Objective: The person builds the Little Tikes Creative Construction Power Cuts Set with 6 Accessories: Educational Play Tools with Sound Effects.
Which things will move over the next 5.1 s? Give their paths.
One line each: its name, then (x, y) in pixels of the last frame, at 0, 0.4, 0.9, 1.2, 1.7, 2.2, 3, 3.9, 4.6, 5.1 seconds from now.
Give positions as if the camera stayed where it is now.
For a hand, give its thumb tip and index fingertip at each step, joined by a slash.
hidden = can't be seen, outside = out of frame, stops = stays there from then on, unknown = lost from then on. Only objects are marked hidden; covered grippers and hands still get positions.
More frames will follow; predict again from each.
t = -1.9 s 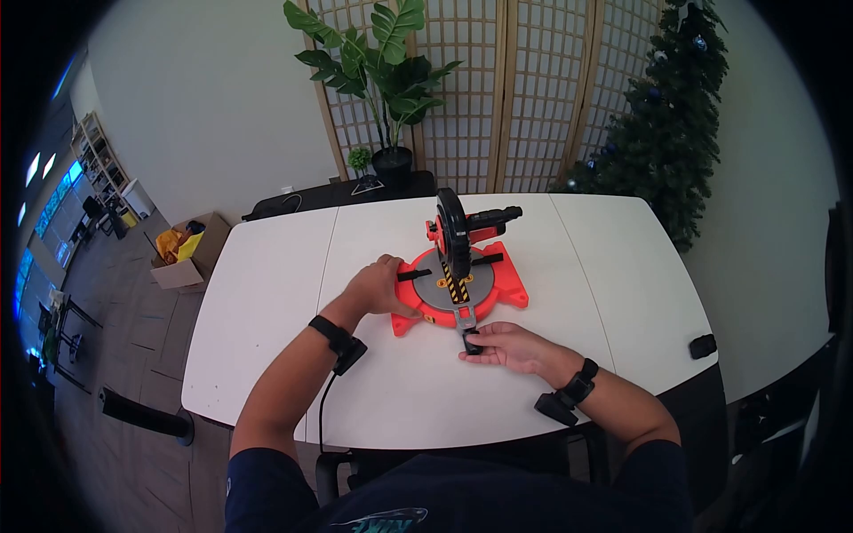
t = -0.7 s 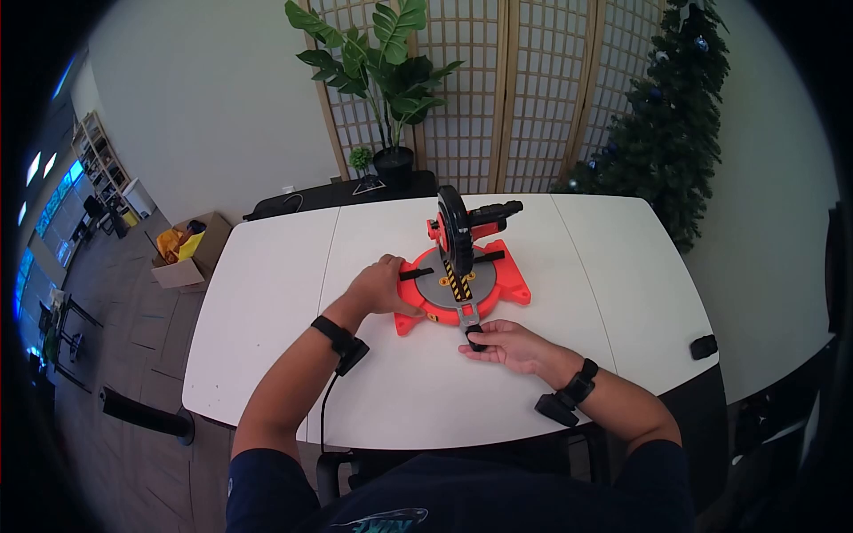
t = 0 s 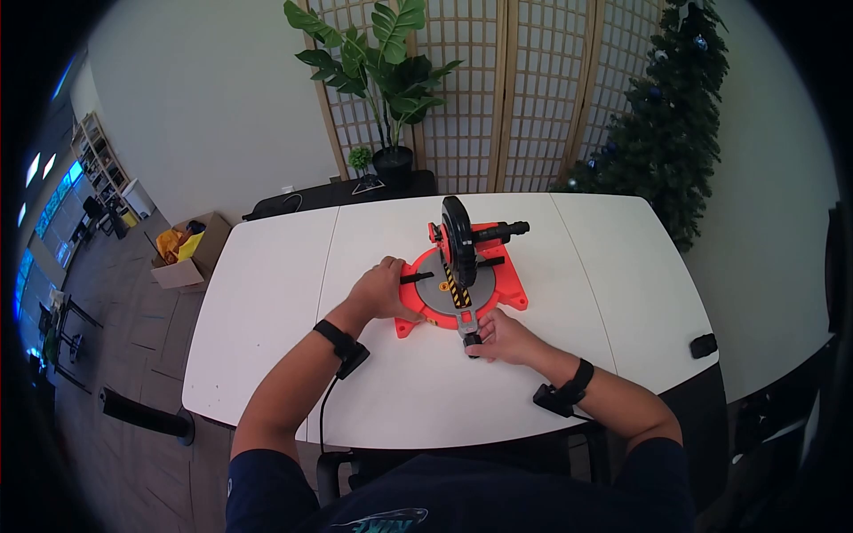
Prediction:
right hand: (467, 346)/(480, 325) (468, 352)/(482, 322) (467, 345)/(481, 320) (467, 344)/(482, 319) (467, 351)/(479, 325) (471, 341)/(471, 347) (468, 336)/(468, 346) (472, 337)/(476, 346) (499, 313)/(511, 299) (514, 299)/(502, 245)

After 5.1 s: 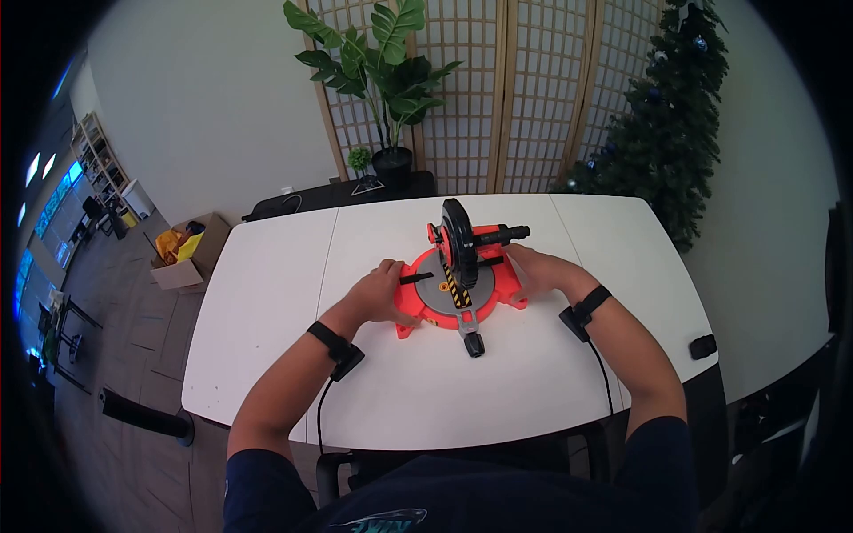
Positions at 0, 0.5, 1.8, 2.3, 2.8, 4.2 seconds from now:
left hand: (417, 323)/(400, 262) (416, 322)/(400, 262) (411, 331)/(405, 266) (411, 331)/(402, 265) (358, 315)/(344, 260) (233, 363)/(211, 329)
right hand: (514, 299)/(502, 245) (510, 304)/(494, 252) (516, 320)/(498, 266) (514, 321)/(500, 267) (568, 292)/(564, 261) (714, 341)/(703, 314)

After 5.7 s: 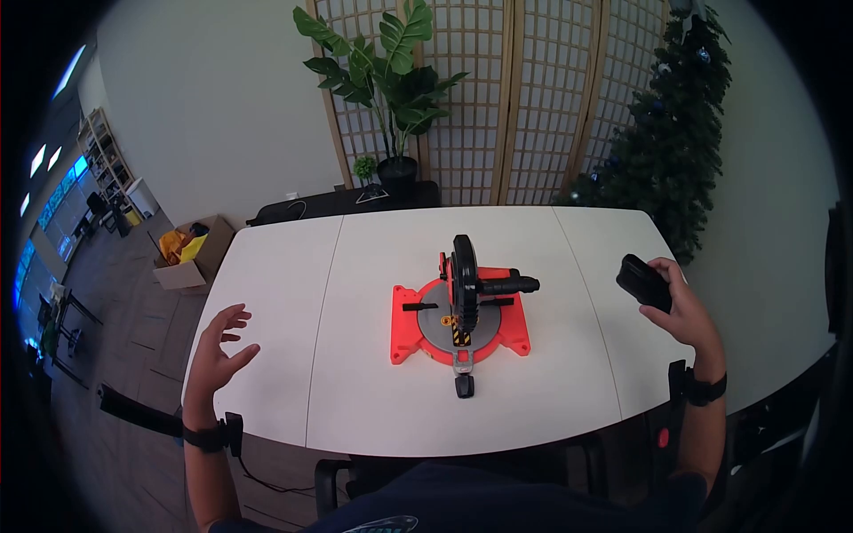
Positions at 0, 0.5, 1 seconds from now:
black rectangular plastic tray: (644, 284) (582, 262) (502, 252)
left hand: (258, 346)/(243, 302) (308, 314)/(306, 241) (421, 340)/(437, 189)
right hand: (642, 307)/(650, 262) (582, 312)/(585, 235) (536, 329)/(522, 203)

